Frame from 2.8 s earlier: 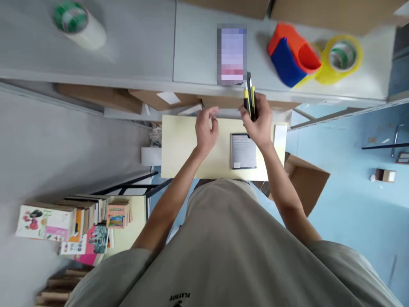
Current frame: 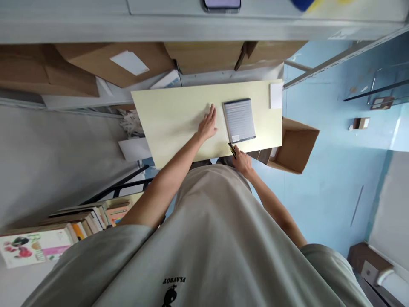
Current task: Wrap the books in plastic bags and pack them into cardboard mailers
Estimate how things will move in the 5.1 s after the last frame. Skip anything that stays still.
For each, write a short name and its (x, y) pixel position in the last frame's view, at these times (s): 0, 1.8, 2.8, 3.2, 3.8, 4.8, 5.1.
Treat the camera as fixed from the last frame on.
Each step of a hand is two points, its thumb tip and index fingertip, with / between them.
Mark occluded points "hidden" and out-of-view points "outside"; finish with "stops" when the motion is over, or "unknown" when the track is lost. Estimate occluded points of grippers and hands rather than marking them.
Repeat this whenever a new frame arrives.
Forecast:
yellow and black utility knife: (233, 152) hidden outside stops
grey book in plastic wrap: (240, 121) (238, 120) (267, 111) (248, 111) (245, 116) (230, 122) (228, 122)
left hand: (223, 129)/(216, 108) (234, 135)/(230, 128) (257, 122)/(242, 129) (242, 117)/(233, 131) (224, 122)/(211, 116) (230, 127)/(220, 123) (222, 134)/(214, 127)
right hand: (234, 156)/(235, 145) (245, 117)/(246, 118) (283, 113)/(268, 109) (261, 108)/(257, 96) (267, 114)/(251, 115) (250, 117)/(237, 108) (250, 115)/(242, 114)

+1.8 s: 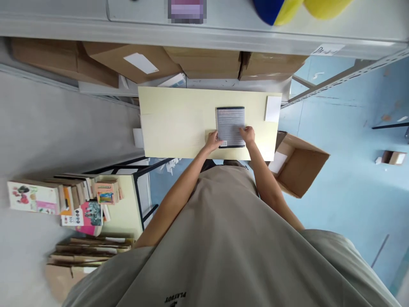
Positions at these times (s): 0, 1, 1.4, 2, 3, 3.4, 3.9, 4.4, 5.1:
grey book in plastic wrap: (231, 127) (235, 120) (218, 117) (207, 121) (198, 125) (196, 125) (176, 125) (158, 109) (158, 108)
left hand: (224, 142)/(222, 134) (219, 130)/(213, 135) (211, 123)/(203, 135) (177, 123)/(178, 116) (194, 130)/(193, 125) (180, 135)/(185, 128) (157, 128)/(160, 124) (144, 113)/(144, 109) (126, 148)/(132, 148)
right hand: (238, 126)/(241, 127) (247, 125)/(243, 120) (229, 117)/(238, 105) (220, 122)/(220, 122) (207, 123)/(209, 114) (211, 122)/(215, 120) (181, 120)/(192, 120) (164, 108)/(170, 109) (155, 136)/(164, 134)

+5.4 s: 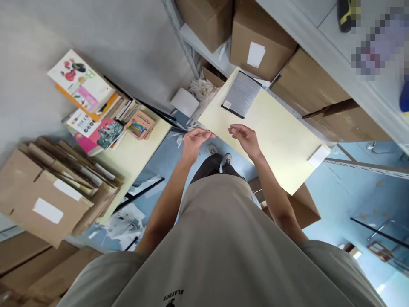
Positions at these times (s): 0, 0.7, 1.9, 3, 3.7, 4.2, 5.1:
small cardboard mailer box: (40, 198) (40, 198) outside (262, 147) (291, 146) (302, 143) (300, 141)
left hand: (212, 131)/(209, 135) (64, 205)/(82, 201) outside (217, 121)/(224, 108) (253, 120)/(252, 121) (281, 126)/(274, 118) (265, 139)/(264, 131)
right hand: (231, 128)/(229, 127) (65, 199)/(89, 183) (9, 203)/(40, 183) (293, 183)/(300, 176) (342, 161)/(321, 147) (337, 161)/(318, 151) (319, 173)/(311, 165)

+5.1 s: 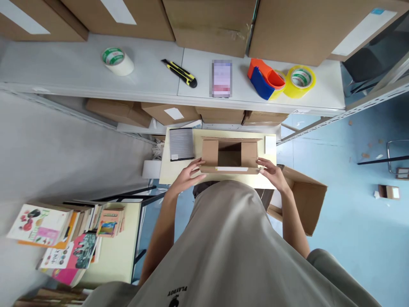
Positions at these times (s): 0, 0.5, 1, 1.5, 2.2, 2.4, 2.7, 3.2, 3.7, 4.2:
orange and blue tape dispenser: (266, 79) (266, 79) (266, 79) (266, 79) (266, 79) (266, 79) (266, 79) (262, 76) (241, 136) (229, 149)
left hand: (204, 172)/(204, 164) (207, 158)/(201, 140) (205, 158)/(202, 146) (207, 155)/(208, 153) (205, 152)/(208, 153) (205, 153)/(207, 153) (212, 135)/(214, 137) (246, 121)/(248, 122) (232, 152)/(229, 148) (212, 153)/(210, 139)
right hand: (259, 170)/(256, 164) (253, 158)/(259, 141) (255, 158)/(261, 145) (255, 158)/(253, 155) (254, 154)/(253, 153) (257, 155)/(252, 155) (260, 134)/(260, 129) (258, 89)/(263, 81) (234, 152)/(236, 143) (227, 162)/(232, 150)

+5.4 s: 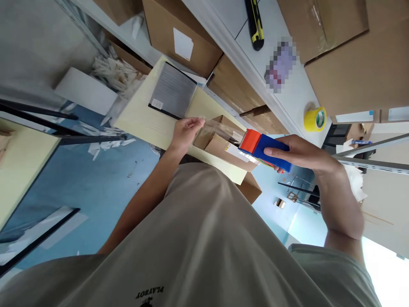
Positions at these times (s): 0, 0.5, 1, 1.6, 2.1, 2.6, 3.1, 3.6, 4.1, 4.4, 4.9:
small cardboard mailer box: (224, 143) (224, 142) (219, 143) (226, 145) (232, 147) (233, 149) (231, 149) (232, 149) (235, 150) (242, 153) (242, 153)
orange and blue tape dispenser: (265, 150) (252, 138) (246, 137) (249, 146) (250, 154) (247, 156) (283, 172) (256, 163) (257, 161) (273, 142) (293, 96)
left hand: (207, 118)/(201, 125) (212, 127)/(209, 134) (218, 148)/(226, 129) (216, 148)/(221, 139) (213, 143)/(215, 129) (227, 157)/(223, 136) (223, 155)/(221, 134) (222, 155)/(221, 135) (225, 154)/(224, 134) (260, 158)/(273, 141) (282, 129)/(296, 107)
right hand: (261, 153)/(266, 161) (242, 137)/(260, 152) (233, 135)/(253, 155) (237, 145)/(262, 163) (240, 154)/(249, 161) (241, 156)/(247, 156) (274, 170)/(285, 178) (256, 164)/(257, 165) (258, 165)/(258, 169) (276, 148)/(275, 150) (297, 105)/(296, 102)

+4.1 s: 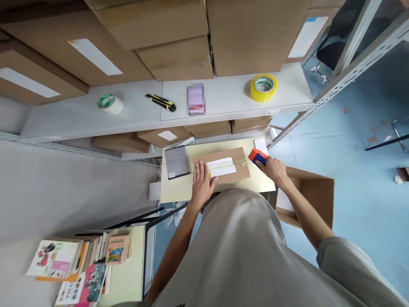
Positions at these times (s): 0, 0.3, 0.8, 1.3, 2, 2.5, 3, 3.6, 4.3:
small cardboard mailer box: (222, 167) (220, 167) (220, 167) (220, 165) (219, 167) (222, 163) (222, 163) (222, 156) (222, 157)
orange and blue tape dispenser: (259, 158) (246, 134) (224, 93) stops
left hand: (216, 176)/(206, 162) (239, 159)/(235, 138) (235, 122)/(228, 100) (203, 167)/(195, 163) (197, 169)/(199, 172) (208, 186)/(207, 182) (200, 161)/(201, 161) (201, 167)/(202, 168) (194, 167)/(193, 171)
right hand: (258, 161)/(266, 163) (246, 139)/(254, 138) (227, 97)/(230, 94) (239, 155)/(247, 147) (244, 156)/(248, 167) (247, 176)/(247, 179) (245, 154)/(245, 153) (250, 157)/(249, 165) (253, 155)/(257, 162)

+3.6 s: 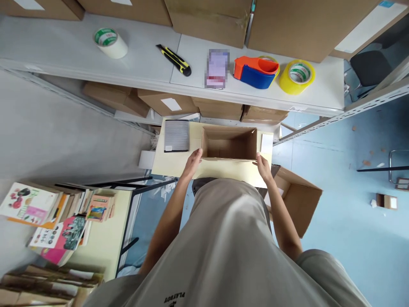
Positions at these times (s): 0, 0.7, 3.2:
small cardboard mailer box: (229, 143) (227, 144) (212, 139)
left hand: (203, 149)/(203, 149) (194, 147)/(192, 151) (140, 130)/(153, 132)
right hand: (258, 151)/(252, 159) (259, 150)/(261, 158) (164, 136)/(172, 137)

